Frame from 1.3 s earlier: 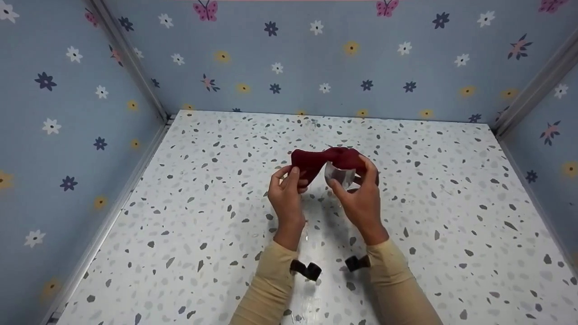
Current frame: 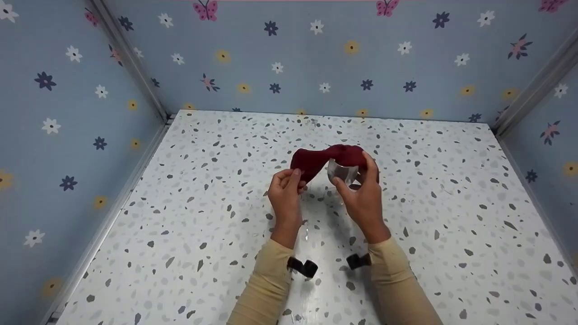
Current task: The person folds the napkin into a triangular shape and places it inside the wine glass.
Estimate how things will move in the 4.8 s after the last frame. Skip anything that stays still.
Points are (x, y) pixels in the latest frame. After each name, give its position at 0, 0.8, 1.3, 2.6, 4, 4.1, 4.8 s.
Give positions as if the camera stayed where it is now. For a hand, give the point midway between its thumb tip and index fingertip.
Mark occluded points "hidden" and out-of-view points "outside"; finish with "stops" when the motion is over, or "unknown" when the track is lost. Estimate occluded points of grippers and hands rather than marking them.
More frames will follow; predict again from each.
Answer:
clear wine glass: (342, 172) (343, 172) (343, 171) (343, 171) (329, 165) stops
left hand: (291, 166) (294, 168) (311, 171) (331, 166) (321, 159) stops

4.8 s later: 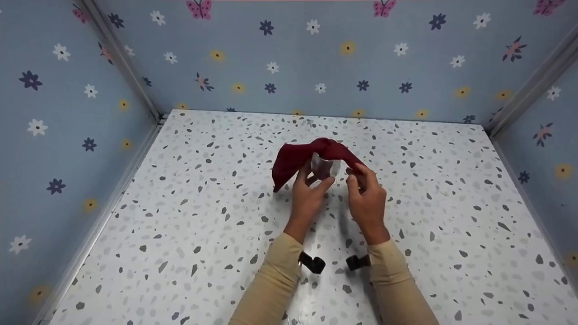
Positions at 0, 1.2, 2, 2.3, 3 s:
left hand: (316, 161) (315, 163) (311, 168) (310, 173) (292, 181)
right hand: (345, 165) (349, 168) (351, 170) (355, 171) (355, 177)

